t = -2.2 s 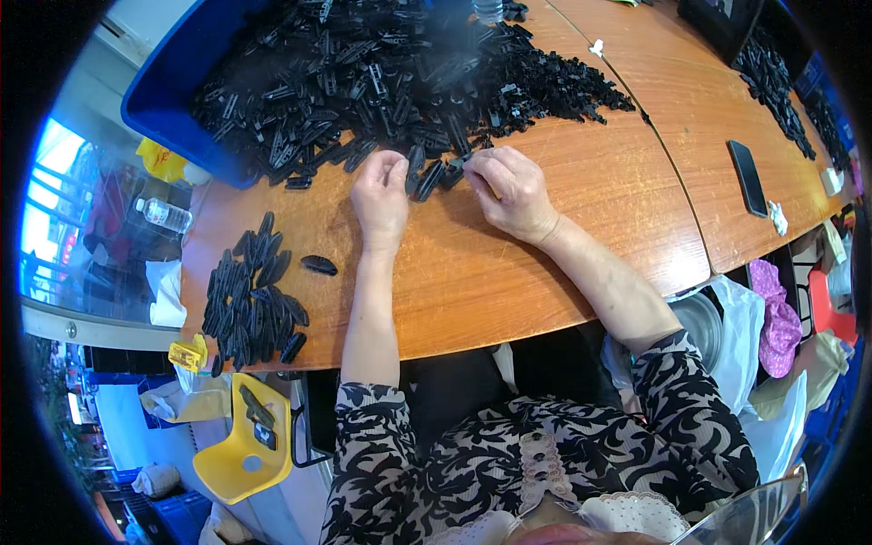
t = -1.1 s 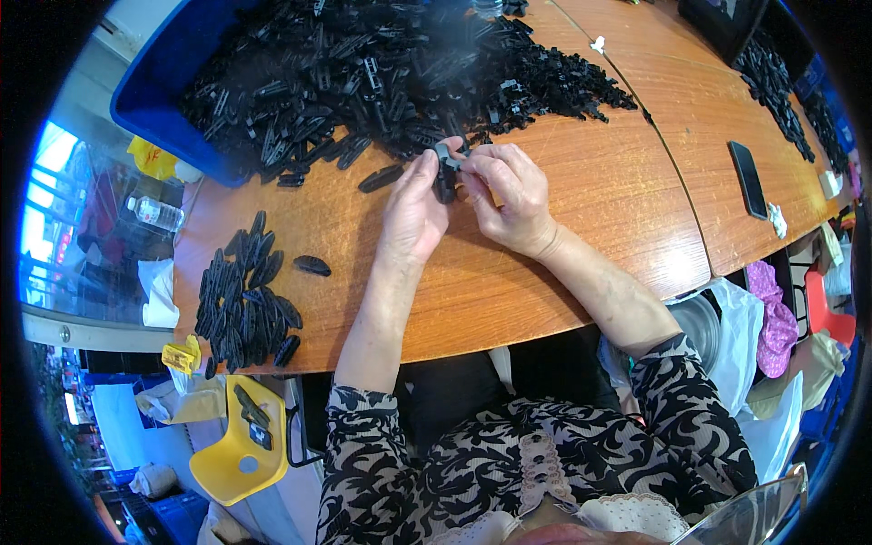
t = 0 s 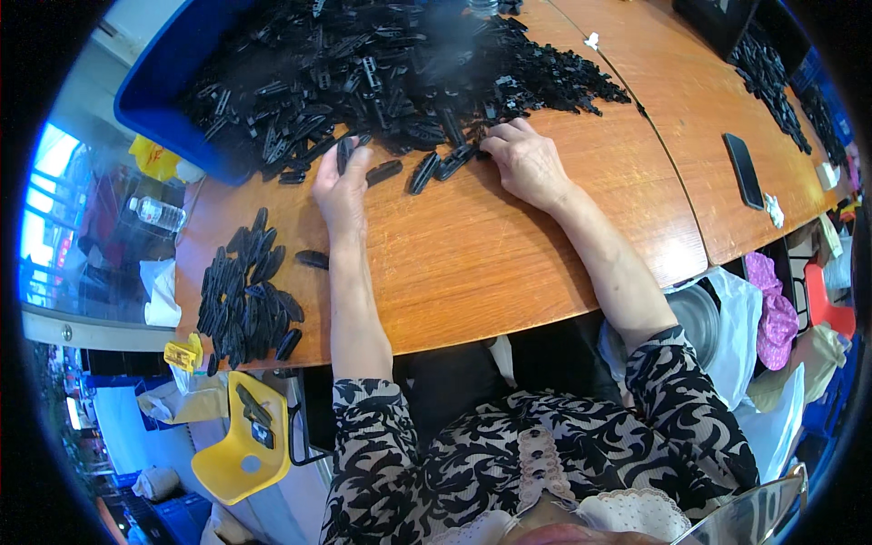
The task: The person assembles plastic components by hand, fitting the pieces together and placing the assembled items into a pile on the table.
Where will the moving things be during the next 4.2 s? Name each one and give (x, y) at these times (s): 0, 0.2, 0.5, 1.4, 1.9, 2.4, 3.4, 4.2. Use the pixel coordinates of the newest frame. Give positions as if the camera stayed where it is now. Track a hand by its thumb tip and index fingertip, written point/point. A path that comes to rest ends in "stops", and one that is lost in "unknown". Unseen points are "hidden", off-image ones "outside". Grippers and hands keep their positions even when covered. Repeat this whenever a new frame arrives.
black oblong plastic shell: (343, 154) (342, 157) (376, 163) (409, 154) (406, 162) (412, 164) (409, 169) (335, 189)
black oblong plastic shell: (384, 172) (384, 172) (384, 172) (435, 156) (439, 152) (439, 152) (439, 150) (344, 190)
small black plastic clip: hidden hidden (479, 156) (460, 149) (454, 157) hidden hidden hidden
left hand: (359, 148)/(356, 141) (365, 155)/(353, 136) (381, 169)/(383, 141) (428, 155)/(430, 136) (444, 161)/(434, 144) (447, 158)/(445, 151) (436, 157)/(434, 148) (357, 195)/(344, 185)
right hand: (503, 152)/(490, 146) (506, 159)/(496, 153) (495, 165)/(491, 160) (468, 166)/(469, 156) (465, 171)/(465, 161) (457, 193)/(459, 180) (461, 167)/(461, 157) (493, 158)/(481, 136)

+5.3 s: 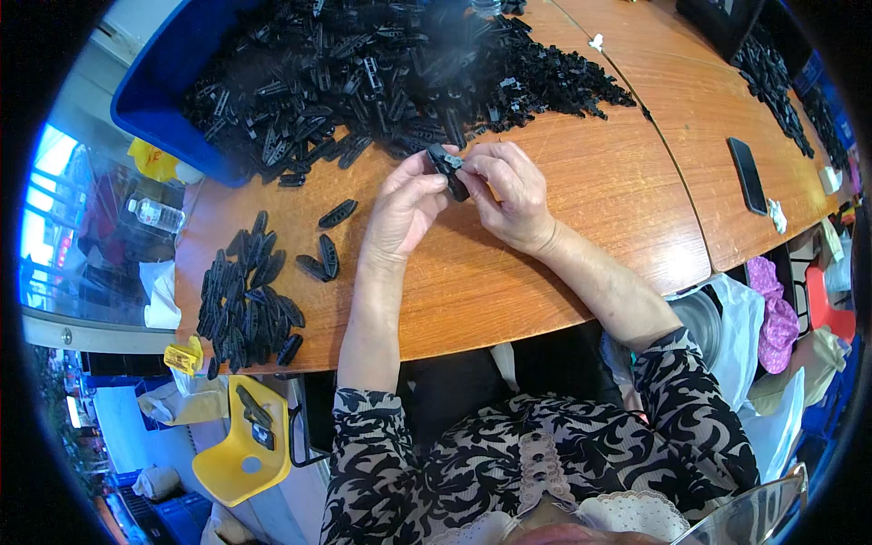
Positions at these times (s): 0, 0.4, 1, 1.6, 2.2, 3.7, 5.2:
black oblong plastic shell: (448, 172) (447, 163) (442, 162) (416, 164) hidden (401, 170) (353, 260)
black oblong plastic shell: (457, 163) (457, 163) (457, 163) (457, 163) (449, 167) (438, 192) (318, 210)
left hand: (438, 176)/(450, 149) (444, 170)/(453, 147) (432, 160)/(446, 148) (424, 163)/(428, 152) (441, 176)/(447, 155) (431, 168)/(446, 173) (428, 157)/(436, 133)
right hand: (466, 173)/(472, 164) (464, 182)/(465, 174) (468, 176)/(464, 168) (447, 210)/(440, 180) (504, 157)/(497, 149) (470, 177)/(464, 173) (493, 167)/(483, 156)

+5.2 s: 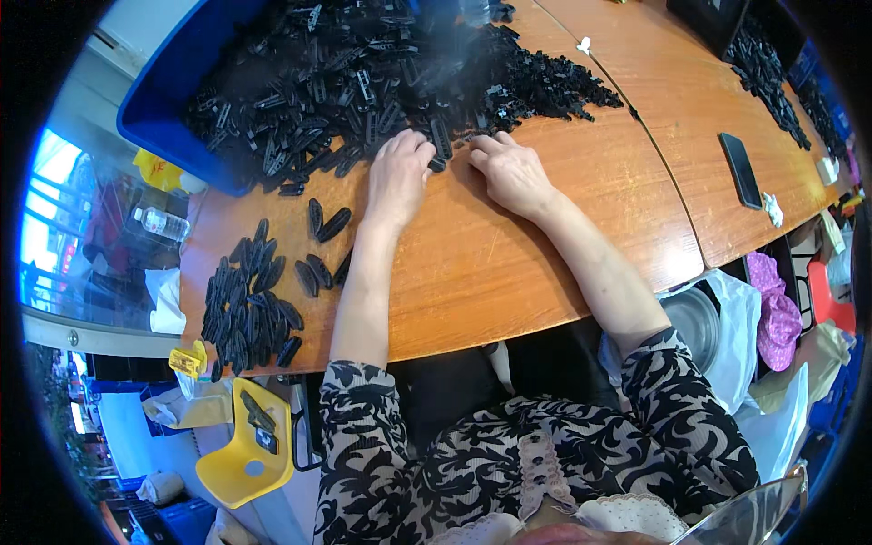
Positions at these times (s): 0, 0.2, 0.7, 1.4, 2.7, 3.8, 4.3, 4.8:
black oblong plastic shell: (435, 162) (424, 162) (438, 162) (443, 169) (345, 172) (406, 182) (400, 180) (407, 173)
black oblong plastic shell: hidden hidden hidden (403, 163) (403, 163) (442, 168) (440, 164) (438, 194)
left hand: (423, 163)/(430, 140) (434, 156)/(424, 154) (428, 160)/(431, 146) (428, 165)/(446, 153) (374, 159)/(357, 164) (432, 163)/(435, 149) (438, 171)/(435, 143) (429, 163)/(445, 167)
right hand: (486, 171)/(477, 161) (503, 172)/(502, 166) (466, 164)/(470, 158) (468, 169)/(463, 162) (513, 152)/(505, 140) (472, 175)/(465, 162) (466, 176)/(460, 169) (459, 182)/(450, 180)

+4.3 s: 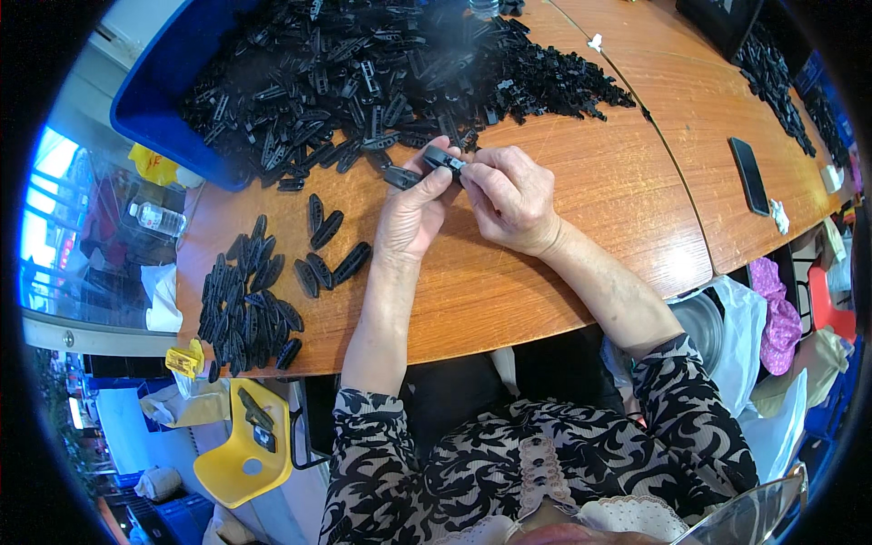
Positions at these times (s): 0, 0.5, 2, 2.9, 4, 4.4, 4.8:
black oblong plastic shell: (403, 178) (410, 172) hidden (414, 166) (425, 162) (419, 161) (394, 165)
black oblong plastic shell: (446, 162) (442, 194) (397, 145) (432, 160) (437, 169) (432, 165) (415, 160)
black oblong plastic shell: hidden (418, 140) hidden (453, 147) (458, 188) (459, 171) (428, 169)
left hand: (444, 170)/(440, 140) (434, 161)/(450, 165) (406, 155)/(395, 145) (454, 162)/(455, 139) (463, 180)/(462, 177) (459, 176)/(455, 169) (428, 166)/(423, 168)
right hand: (474, 175)/(469, 169) (466, 182)/(457, 180) (485, 182)/(486, 172) (477, 168)/(478, 153) (468, 166)/(471, 165) (512, 120)/(507, 126) (492, 145)/(493, 142)

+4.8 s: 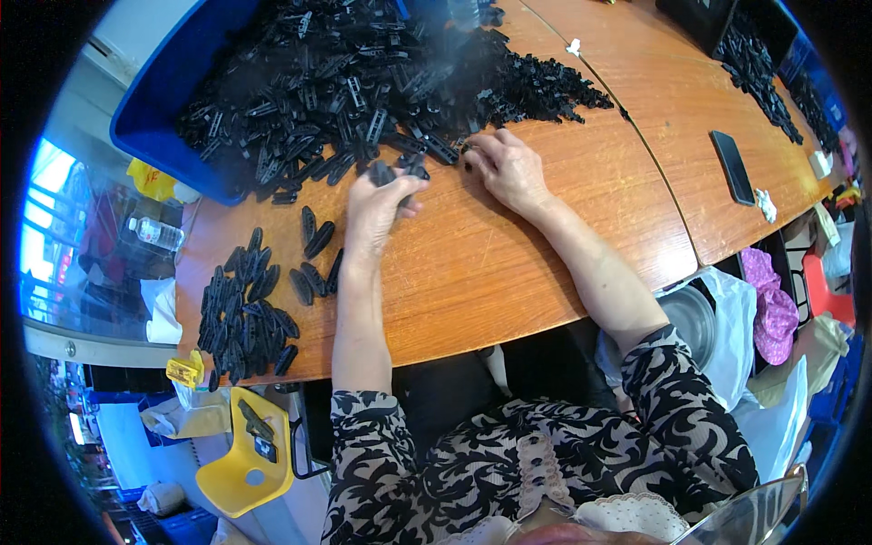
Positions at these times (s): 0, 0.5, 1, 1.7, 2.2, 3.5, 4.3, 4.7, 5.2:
black oblong plastic shell: hidden (376, 174) (412, 173) (441, 164) (420, 155) (414, 176) (413, 165) (362, 166) hidden
black oblong plastic shell: hidden (418, 166) hidden hidden hidden (434, 160) (434, 152) (379, 164) (446, 158)
left hand: (415, 175)/(411, 177) (319, 205)/(317, 187) (414, 160)/(412, 159) (437, 164)/(441, 146) (424, 159)/(433, 150) (423, 164)/(428, 144) (431, 160)/(435, 151) (390, 158)/(384, 152) (437, 163)/(447, 145)
right hand: (477, 152)/(478, 149) (490, 166)/(483, 159) (462, 175)/(459, 165) (459, 173)/(459, 164) (445, 201)/(432, 175) (464, 157)/(470, 151) (457, 187)/(450, 175) (493, 146)/(492, 122) (521, 142)/(519, 140)

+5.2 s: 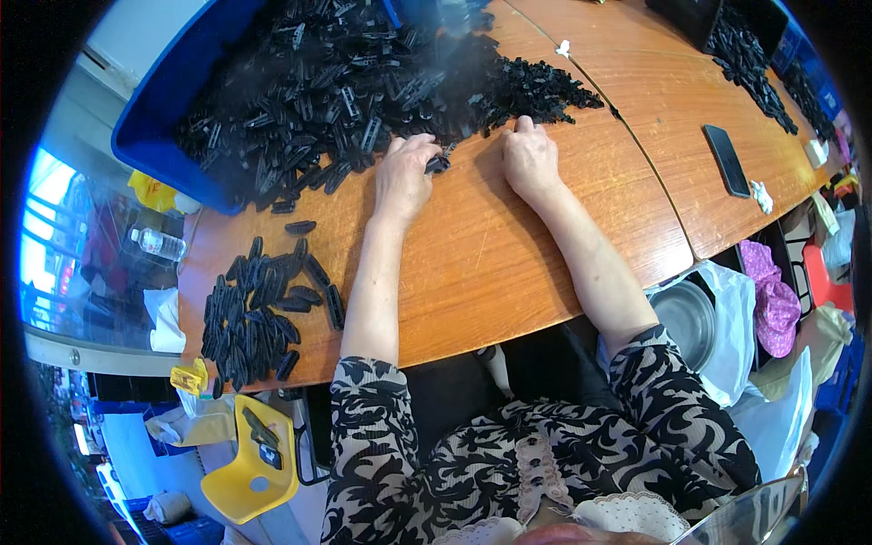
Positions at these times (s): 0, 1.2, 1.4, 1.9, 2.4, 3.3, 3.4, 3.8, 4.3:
black oblong plastic shell: hidden (398, 180) (398, 176) (337, 184) (334, 212) hidden hidden hidden hidden
black oblong plastic shell: (437, 163) (411, 187) (412, 189) (350, 179) (351, 218) hidden hidden hidden hidden
black oblong plastic shell: hidden (430, 162) (423, 157) (367, 180) (363, 204) hidden hidden hidden hidden
heap of black oblong plastic pieces: (253, 313) (253, 313) (253, 313) (253, 313) (253, 313) (253, 313) (253, 313) (256, 315) (280, 306)
left hand: (429, 168)/(438, 150) (427, 171)/(430, 155) (421, 167)/(421, 158) (369, 174)/(365, 167) (369, 210)/(360, 192) (304, 345)/(278, 339) (306, 304)/(274, 290) (324, 249)/(303, 243) (238, 318)/(210, 313)
right hand: (511, 145)/(509, 142) (451, 179)/(448, 170) (446, 192)/(436, 176) (492, 149)/(479, 126) (509, 141)/(507, 131) (505, 137)/(508, 134) (500, 141)/(503, 136) (502, 141)/(502, 134) (508, 137)/(509, 130)

